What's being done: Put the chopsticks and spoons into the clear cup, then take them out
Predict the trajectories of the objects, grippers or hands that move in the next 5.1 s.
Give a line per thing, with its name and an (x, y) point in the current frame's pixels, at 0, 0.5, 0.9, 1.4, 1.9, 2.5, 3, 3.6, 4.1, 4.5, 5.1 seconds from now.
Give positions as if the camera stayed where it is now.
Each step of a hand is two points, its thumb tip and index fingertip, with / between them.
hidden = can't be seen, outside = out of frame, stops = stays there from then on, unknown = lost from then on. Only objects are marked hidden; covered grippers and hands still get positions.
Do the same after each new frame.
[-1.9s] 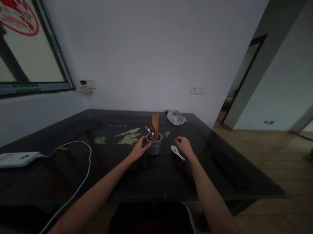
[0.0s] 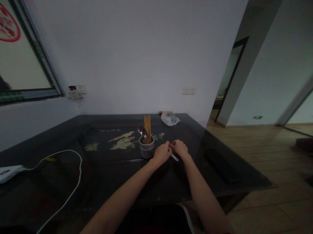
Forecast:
white soup spoon: (174, 156) (171, 153) (170, 153) (169, 146) (169, 141) (170, 140) (167, 136) (148, 132) (147, 135) (149, 137) (149, 140)
left hand: (170, 150)/(171, 148) (168, 152)/(167, 151) (168, 152)/(167, 152) (167, 147)/(166, 145) (171, 144)/(170, 144) (172, 142)/(173, 142) (168, 141)/(167, 137) (148, 138)/(148, 136) (147, 141)/(145, 139) (148, 142)/(147, 140) (148, 142)/(147, 142)
right hand: (171, 145)/(172, 146) (170, 149)/(172, 150) (169, 151)/(172, 151) (170, 144)/(171, 147) (169, 138)/(170, 141) (170, 136)/(171, 139) (165, 138)/(164, 141) (148, 156)/(150, 142) (145, 155)/(148, 139) stops

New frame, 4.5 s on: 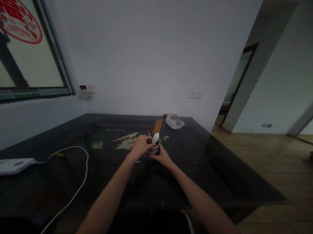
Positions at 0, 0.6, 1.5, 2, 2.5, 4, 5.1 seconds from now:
clear cup: (153, 150) (153, 151) (152, 149) (152, 150) (153, 149) (179, 148) (186, 147)
white soup spoon: (155, 139) (156, 142) (154, 143) (153, 142) (154, 143) (180, 141) (187, 141)
metal spoons: (150, 133) (150, 133) (149, 134) (148, 135) (149, 135) (175, 134) (182, 133)
left hand: (154, 144)/(152, 142) (153, 144)/(152, 144) (142, 139)/(142, 138) (145, 147)/(146, 144) (149, 148)/(150, 146) (175, 155)/(175, 144) (181, 159)/(180, 148)
right hand: (149, 157)/(154, 141) (150, 157)/(153, 142) (151, 157)/(153, 142) (151, 158)/(154, 144) (151, 158)/(155, 145) (178, 154)/(179, 143) (184, 154)/(186, 144)

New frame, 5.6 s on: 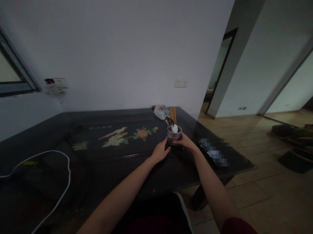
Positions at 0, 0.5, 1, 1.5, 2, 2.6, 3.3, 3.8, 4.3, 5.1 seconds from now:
left hand: (170, 148)/(168, 137) (170, 148)/(168, 137) (170, 147)/(168, 137) (167, 144)/(167, 137) (154, 133)/(155, 136) (142, 142)/(142, 148) (144, 144)/(144, 149) stops
right hand: (173, 143)/(174, 132) (173, 143)/(174, 132) (173, 142)/(174, 132) (177, 135)/(182, 125) (153, 130)/(152, 131) (143, 142)/(144, 147) (145, 142)/(145, 147) (145, 143)/(145, 148) stops

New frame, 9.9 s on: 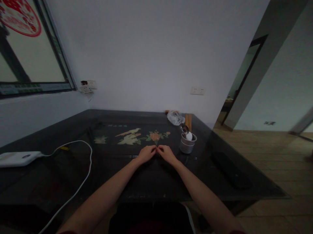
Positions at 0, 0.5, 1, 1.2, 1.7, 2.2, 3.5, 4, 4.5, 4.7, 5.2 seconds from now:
clear cup: (188, 144) (188, 144) (188, 144) (188, 144) (188, 144) (188, 144) (187, 144) (186, 144) (176, 145) (172, 145) (163, 146)
white soup spoon: (189, 136) (189, 136) (189, 136) (189, 136) (189, 136) (189, 136) (189, 137) (188, 136) (178, 137) (174, 138) (164, 139)
metal spoons: (184, 129) (184, 129) (184, 129) (184, 129) (184, 129) (184, 129) (184, 130) (183, 129) (174, 130) (170, 130) (160, 131)
left hand: (156, 150)/(157, 152) (156, 150)/(157, 152) (156, 150)/(156, 152) (155, 150)/(156, 152) (155, 150)/(156, 152) (157, 150)/(157, 151) (156, 150)/(157, 152) (156, 150)/(157, 152) (157, 149)/(158, 151) (159, 148)/(158, 149) (163, 152)/(161, 140)
right hand: (157, 148)/(157, 154) (157, 149)/(157, 154) (157, 149)/(157, 154) (157, 149)/(158, 154) (157, 149)/(158, 154) (162, 142)/(162, 146) (196, 139)/(192, 140) (192, 138)/(189, 140) unknown

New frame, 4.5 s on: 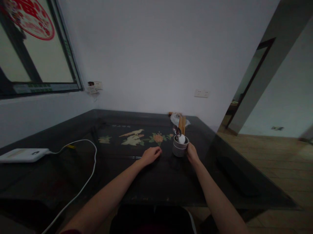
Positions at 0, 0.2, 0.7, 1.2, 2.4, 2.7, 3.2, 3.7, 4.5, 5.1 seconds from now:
clear cup: (180, 147) (176, 148) (166, 149) (164, 149) stops
white soup spoon: (182, 140) (178, 141) (168, 141) (166, 142) stops
metal spoons: (177, 132) (173, 133) (163, 133) (161, 134) stops
left hand: (161, 152)/(161, 153) (162, 150)/(162, 151) (167, 154)/(164, 143) (166, 157)/(164, 142) (165, 157)/(163, 140) (163, 158)/(164, 145) (157, 148)/(160, 143) (163, 140)/(163, 137) (162, 141)/(165, 138) (163, 137)/(163, 138)

